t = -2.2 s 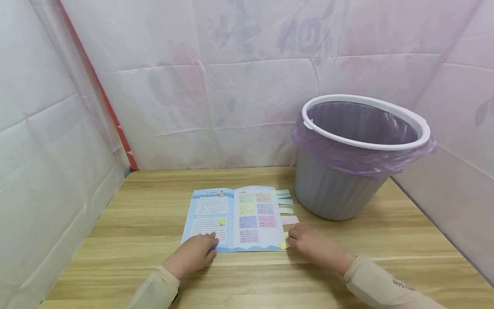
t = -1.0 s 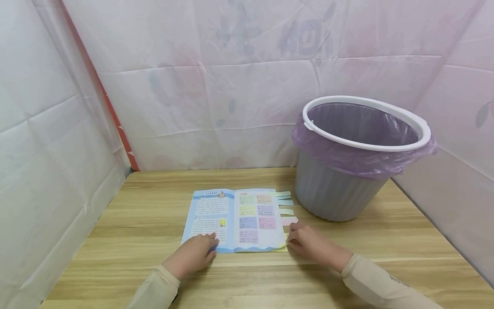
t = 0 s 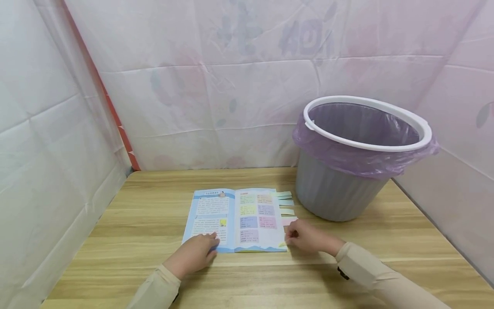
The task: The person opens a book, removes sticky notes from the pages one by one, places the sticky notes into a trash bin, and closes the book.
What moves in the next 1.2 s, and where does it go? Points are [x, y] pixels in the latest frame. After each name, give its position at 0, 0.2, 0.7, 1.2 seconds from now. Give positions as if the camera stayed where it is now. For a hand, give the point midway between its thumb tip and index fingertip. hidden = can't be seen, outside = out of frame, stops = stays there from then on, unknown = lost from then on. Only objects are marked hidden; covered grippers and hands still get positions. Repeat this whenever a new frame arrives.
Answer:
yellow sticky strip: [284, 243] [286, 239] [310, 175] [367, 115]
right hand: [295, 246] [298, 242] [325, 177] [391, 115]

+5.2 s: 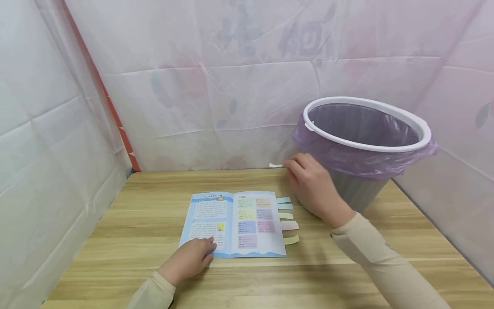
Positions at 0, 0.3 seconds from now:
pale green sticky strip: [276, 166] [324, 124]
right hand: [297, 167] [349, 126]

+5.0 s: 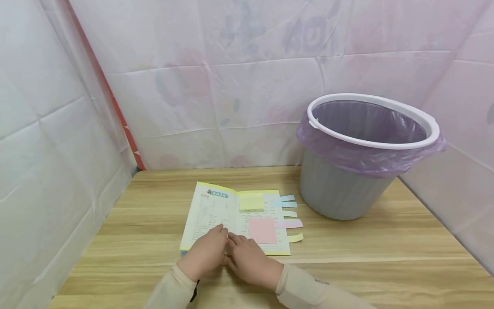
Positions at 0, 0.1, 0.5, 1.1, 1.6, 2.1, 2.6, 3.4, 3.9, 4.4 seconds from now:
yellow square sticky note: [251, 201] [251, 201] [251, 201] [251, 201] [246, 199] [248, 197] [250, 192] [257, 184] [266, 178] [270, 163]
right hand: [230, 254] [231, 257] [240, 264] [260, 223] [261, 208] [265, 202] [269, 197] [276, 189] [281, 183] [292, 171]

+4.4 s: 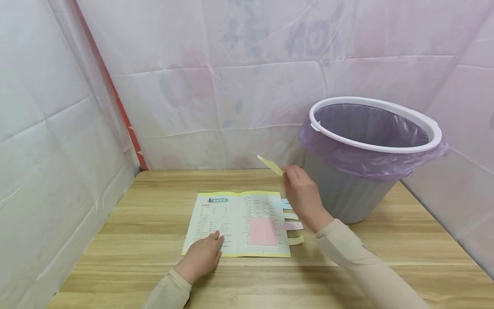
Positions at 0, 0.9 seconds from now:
yellow square sticky note: [271, 165] [368, 120]
right hand: [293, 173] [400, 117]

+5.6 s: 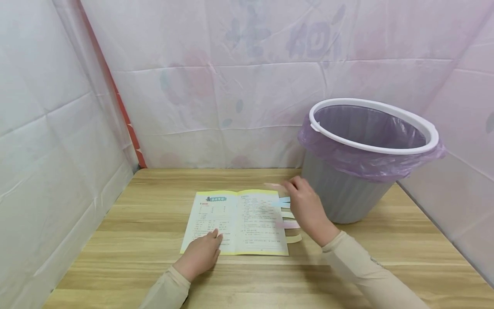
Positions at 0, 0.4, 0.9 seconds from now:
pink square sticky note: [277, 187] [311, 145] hidden
right hand: [298, 189] [335, 156] unknown

